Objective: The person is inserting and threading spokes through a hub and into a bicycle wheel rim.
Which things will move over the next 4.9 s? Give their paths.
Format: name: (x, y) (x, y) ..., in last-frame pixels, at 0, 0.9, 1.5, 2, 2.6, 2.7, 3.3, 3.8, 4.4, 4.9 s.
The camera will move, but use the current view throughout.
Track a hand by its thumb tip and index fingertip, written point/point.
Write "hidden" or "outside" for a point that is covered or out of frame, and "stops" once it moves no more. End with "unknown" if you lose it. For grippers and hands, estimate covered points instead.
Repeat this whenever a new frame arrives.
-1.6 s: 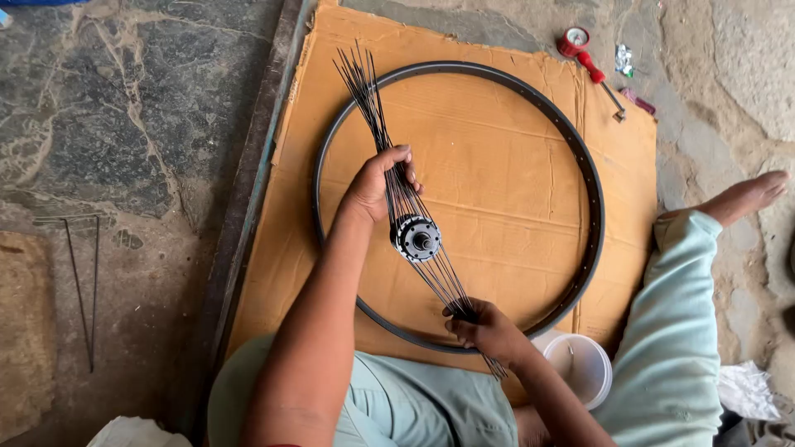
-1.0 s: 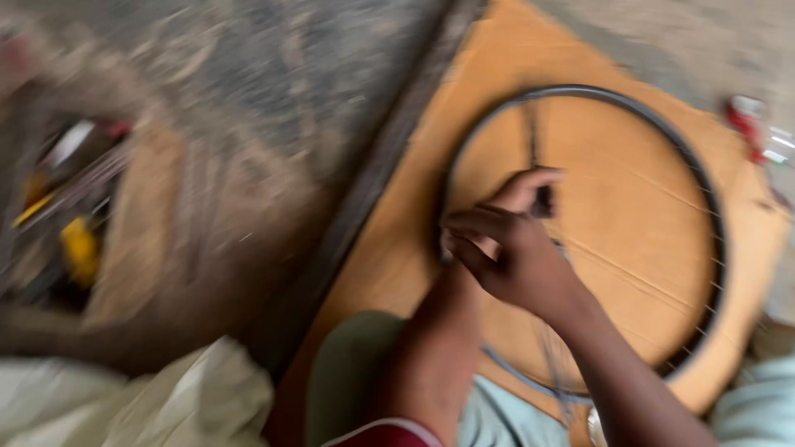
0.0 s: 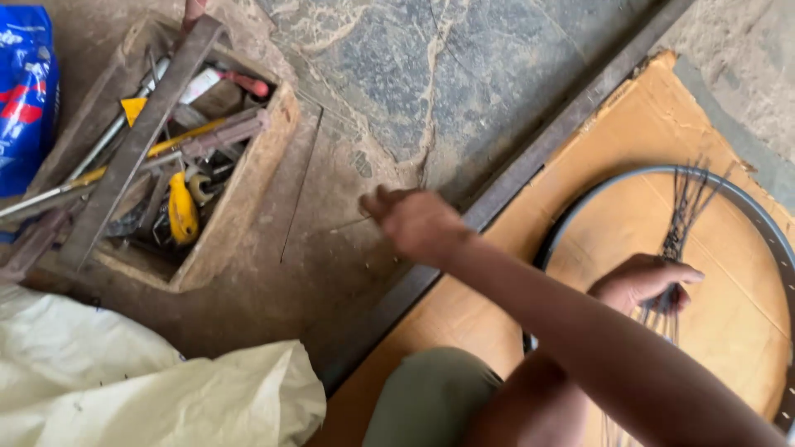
black wheel hub with spokes: (634, 338) (613, 325) (677, 349) (683, 357) (686, 360) (686, 359) (690, 360) (697, 361) stops
thin black spoke: (379, 215) outside (677, 369) (656, 361) (651, 359) (654, 359) (677, 363) (725, 384) (669, 366) (661, 368)
left hand: (696, 276)/(689, 290) (659, 250)/(646, 262) (737, 258)/(720, 272) (746, 268)/(728, 282) (751, 270)/(730, 282) (750, 269)/(729, 283) (750, 266)/(732, 281) (756, 261)/(740, 276) (763, 261)/(745, 280) (762, 262)/(746, 280)
right hand: (407, 218)/(371, 203) outside (690, 369)/(684, 363) (664, 361)/(656, 353) (664, 358)/(654, 348) (665, 358)/(657, 346) (690, 361)/(683, 347) (729, 378)/(729, 372) (678, 363)/(672, 356) (676, 365)/(667, 355)

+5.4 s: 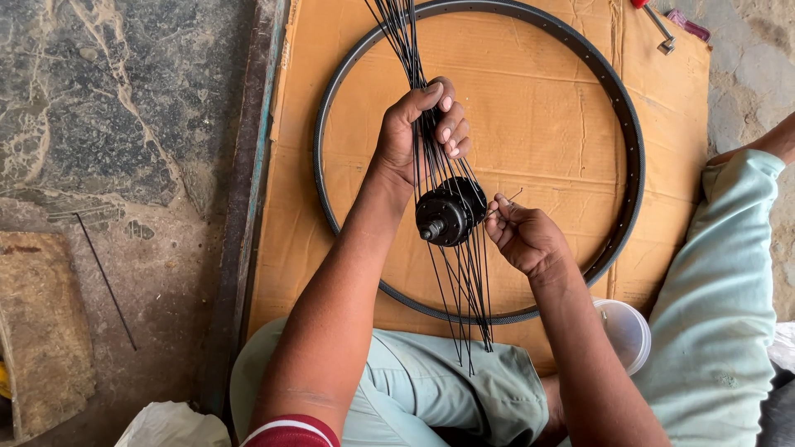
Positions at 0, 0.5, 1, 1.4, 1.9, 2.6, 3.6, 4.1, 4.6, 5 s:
black wheel hub with spokes: (450, 212) (452, 211) (449, 202) (455, 188) (457, 180) (458, 184) (437, 183) (474, 164) (486, 161) (479, 127)
thin black spoke: (492, 211) (489, 211) (481, 213) (471, 215) (485, 197) (521, 250) hidden hidden hidden hidden
left hand: (436, 83)/(441, 107) (438, 83)/(443, 105) (430, 89)/(433, 106) (430, 84)/(436, 104) (429, 82)/(435, 98) (433, 82)/(439, 98) (429, 59)/(439, 83) (475, 61)/(485, 82) (444, 67)/(438, 82) (451, 181)/(449, 178)
right hand: (506, 203)/(496, 198) (502, 203)/(490, 200) (490, 213)/(480, 226) (477, 226)/(469, 214) (502, 196)/(502, 190) unknown

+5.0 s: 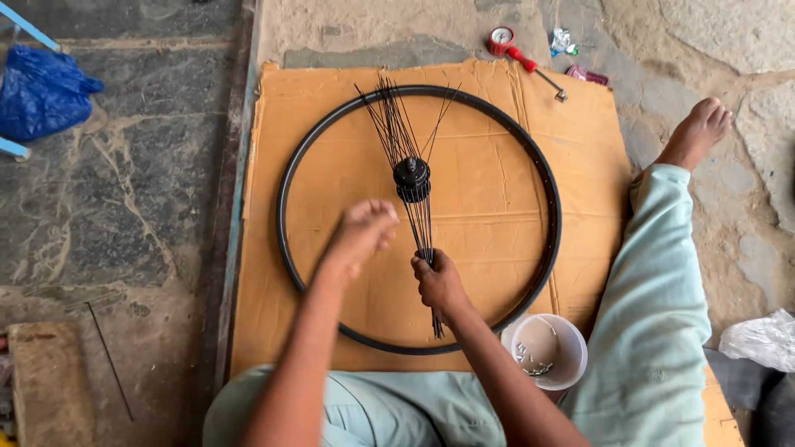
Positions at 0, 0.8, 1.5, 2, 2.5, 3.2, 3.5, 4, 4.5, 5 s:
black wheel hub with spokes: (411, 178) (416, 193) (413, 191) (411, 191) (415, 192) (427, 184) (382, 236) (386, 263) stops
left hand: (393, 216)/(393, 215) (412, 216)/(412, 216) (405, 212)/(406, 213) (403, 212)/(406, 214) (406, 217)/(401, 214) (379, 202)/(393, 207) (339, 199)/(392, 200) (358, 202)/(381, 189) (363, 206)/(375, 183) (362, 199)/(370, 175)
right hand: (415, 260)/(417, 263) (444, 244)/(447, 241) (430, 244)/(445, 220) (437, 244)/(440, 234) (413, 260)/(441, 238) (445, 254)/(448, 237) (431, 314)/(427, 276) (431, 341)/(430, 305) (411, 302)/(410, 292) (404, 296)/(406, 290)

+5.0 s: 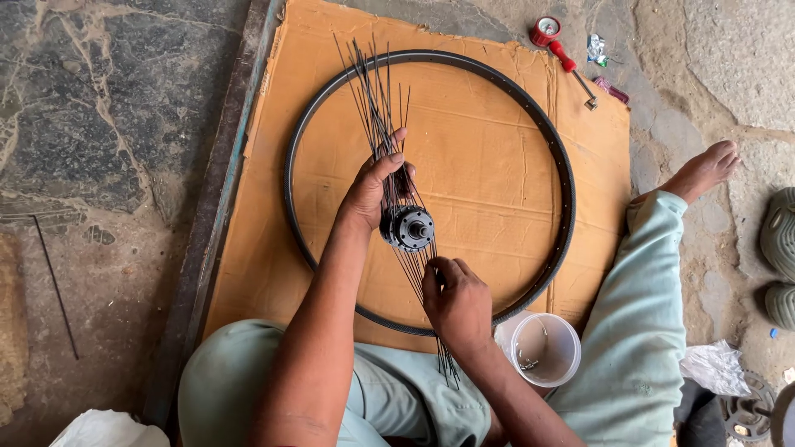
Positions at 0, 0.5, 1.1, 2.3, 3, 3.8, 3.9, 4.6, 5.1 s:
black wheel hub with spokes: (407, 227) (415, 223) (399, 203) (398, 185) (411, 206) (403, 208) (402, 205) (405, 204) (409, 210)
thin black spoke: hidden hidden hidden hidden hidden (528, 206) (544, 218) (541, 236) (470, 249)
left hand: (399, 157)/(404, 132) (409, 147)/(413, 113) (391, 122)/(384, 70) (375, 87)/(378, 51) (396, 90)/(411, 51) (389, 87)/(405, 40) (389, 86)/(403, 39) (389, 85)/(399, 38) (399, 92)/(404, 36)
right hand: (429, 271)/(432, 265) (436, 260)/(443, 260) (413, 285)/(413, 283) (531, 283)/(521, 267) (466, 218)/(439, 196) (566, 209)/(553, 191) (698, 229)/(666, 221) (741, 257)/(709, 228) (492, 262)/(491, 224)

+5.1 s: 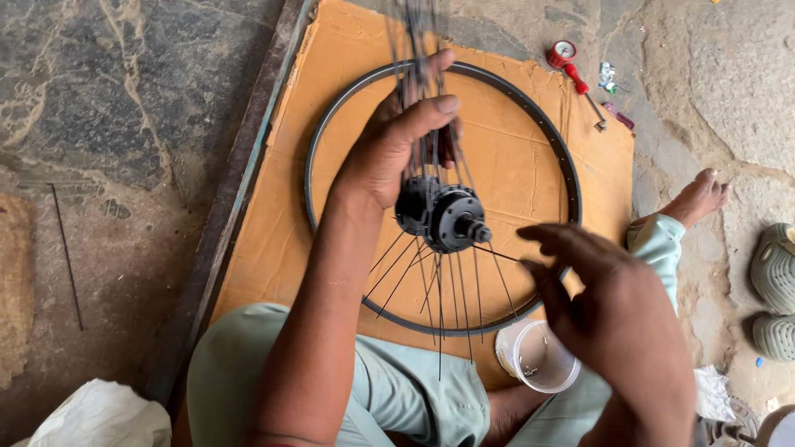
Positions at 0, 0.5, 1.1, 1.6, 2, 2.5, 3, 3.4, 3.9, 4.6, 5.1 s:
black wheel hub with spokes: (442, 216) (499, 274) (434, 197) (441, 192) (448, 181) (457, 186) (457, 187) (455, 186) (455, 185) (452, 181) (459, 184)
left hand: (450, 105)/(450, 55) (564, 196)/(558, 73) (441, 128)/(452, 107) (436, 89)/(415, 82) (428, 157)/(427, 156) (454, 219)/(451, 222) (454, 218)/(451, 222) (450, 219)/(447, 213) (466, 230)/(464, 236) stops
right hand: (524, 269)/(525, 234) (479, 219)/(446, 223) (422, 284)/(424, 291) (434, 263)/(438, 278) (431, 258)/(433, 270) (450, 254)/(465, 250) (485, 244)/(492, 228) (480, 249)/(486, 247) (480, 240)/(481, 243) (468, 254)/(487, 234) (461, 263)/(488, 236)

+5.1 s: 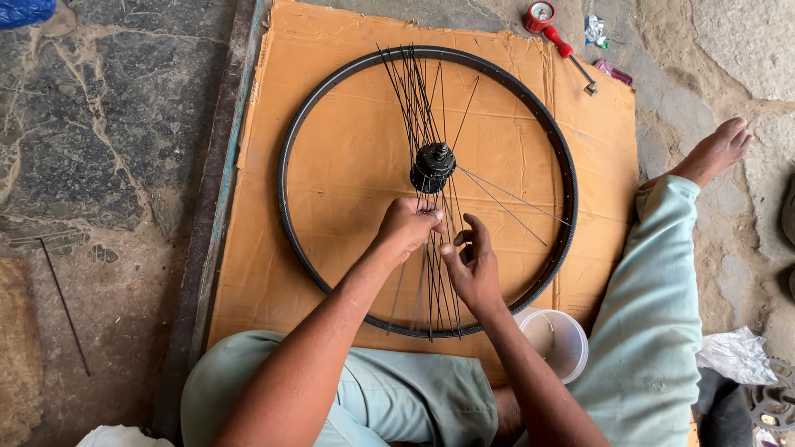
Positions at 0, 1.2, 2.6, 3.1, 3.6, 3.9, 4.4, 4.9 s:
black bicycle wheel rim: (427, 191) (427, 191) (458, 189) (391, 143) (443, 255) (440, 270) (444, 284) (411, 136)
left hand: (441, 211)/(441, 217) (457, 253)/(471, 223) (490, 263)/(502, 263) (488, 260)/(498, 262) (486, 256)/(495, 258) (483, 253)/(491, 255) (482, 264)/(485, 265) (483, 268)/(484, 267)
right hand: (440, 249)/(468, 218) (540, 243)/(542, 241) (615, 224)/(600, 230) (659, 224)/(615, 245) (792, 278)/(707, 281) outside/(745, 301) (782, 290)/(697, 294) (606, 247)/(596, 278)

